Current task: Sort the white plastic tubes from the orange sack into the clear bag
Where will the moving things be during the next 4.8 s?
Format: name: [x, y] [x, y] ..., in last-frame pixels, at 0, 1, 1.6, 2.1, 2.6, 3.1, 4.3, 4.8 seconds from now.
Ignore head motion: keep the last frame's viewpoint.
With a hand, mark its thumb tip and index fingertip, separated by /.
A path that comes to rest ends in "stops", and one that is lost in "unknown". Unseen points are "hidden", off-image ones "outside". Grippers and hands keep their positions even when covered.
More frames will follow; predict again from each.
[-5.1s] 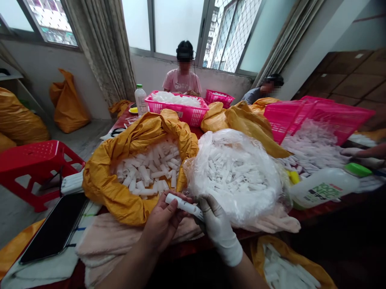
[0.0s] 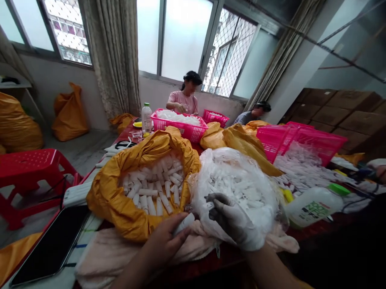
white plastic tube: [185, 224] [196, 232] hidden hidden hidden hidden hidden hidden
white plastic tube: hidden hidden hidden [171, 210] [195, 234] [194, 228] hidden hidden
small white plastic insert: hidden hidden hidden [216, 180] [208, 212] hidden hidden hidden
left hand: [187, 230]/[189, 217] [207, 234]/[210, 232] [149, 194]/[150, 194] [178, 214]/[175, 205] [202, 241]/[202, 228] [199, 233]/[201, 231] [195, 229]/[199, 229] [167, 203]/[168, 204]
right hand: [213, 200]/[209, 199] [205, 221]/[204, 216] [254, 211]/[249, 206] [213, 186]/[211, 176] [205, 216]/[207, 204] [203, 213]/[204, 204] [256, 239]/[260, 237] [246, 196]/[244, 191]

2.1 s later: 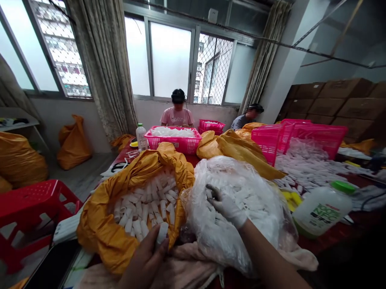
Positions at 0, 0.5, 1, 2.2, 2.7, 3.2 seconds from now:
white plastic tube: [162, 234] [186, 261] [183, 254] hidden hidden hidden
small white plastic insert: [209, 193] [195, 234] hidden hidden hidden hidden
left hand: [167, 238]/[168, 227] [191, 269]/[195, 251] [189, 260]/[192, 256] [187, 254]/[194, 253] [162, 226]/[163, 227] [169, 233]/[172, 224]
right hand: [206, 200]/[204, 189] [191, 239]/[195, 223] [190, 235]/[192, 225] [257, 258]/[262, 255] [240, 207]/[239, 202] unknown

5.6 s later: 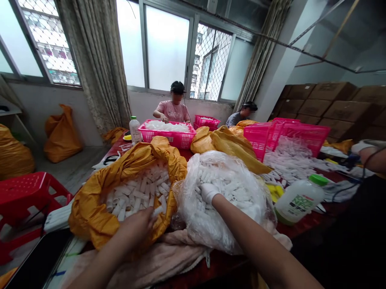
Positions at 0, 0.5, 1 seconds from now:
white plastic tube: [157, 211] [185, 236] [180, 235]
left hand: [155, 219]/[155, 216] [184, 245]/[188, 235] [183, 238]/[188, 242]

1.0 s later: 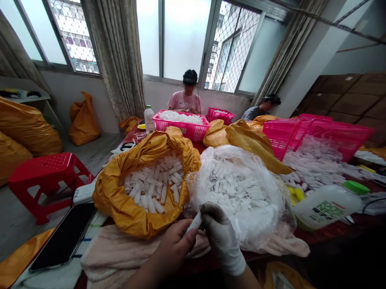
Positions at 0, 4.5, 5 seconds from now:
left hand: [198, 227]/[201, 232] outside [172, 198]/[170, 198]
right hand: [203, 213]/[203, 210] [204, 271]/[208, 250] [326, 285]/[324, 281]

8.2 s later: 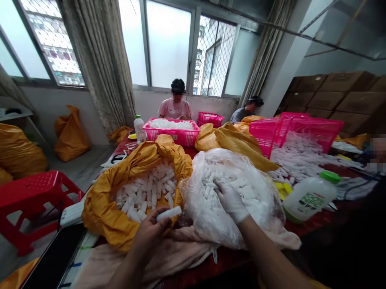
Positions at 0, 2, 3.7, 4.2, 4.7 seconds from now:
white plastic tube: hidden hidden hidden [165, 200] [173, 208]
left hand: [170, 216]/[168, 209] [172, 213]/[170, 206] [163, 213]/[172, 206] [163, 200]/[167, 195] [178, 213]/[176, 205]
right hand: [211, 190]/[208, 186] [218, 188]/[219, 186] [271, 240]/[273, 226] [233, 184]/[230, 183] [223, 178]/[221, 175]

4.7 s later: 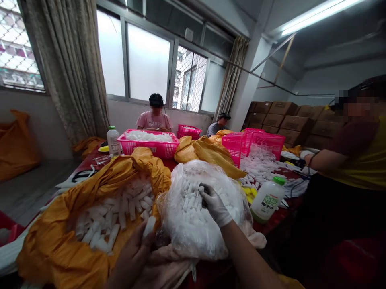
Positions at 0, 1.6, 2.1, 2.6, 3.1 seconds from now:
white plastic tube: [149, 228] [178, 252] hidden hidden hidden
white plastic tube: hidden hidden [165, 288] [159, 273] [167, 260]
left hand: [154, 234]/[153, 225] [181, 252]/[184, 267] outside/[176, 262] [166, 277]/[167, 259] [174, 269]/[179, 264]
right hand: [200, 190]/[198, 187] [182, 243]/[180, 236] [260, 263]/[258, 255] [194, 209]/[192, 201] [172, 247]/[171, 235]

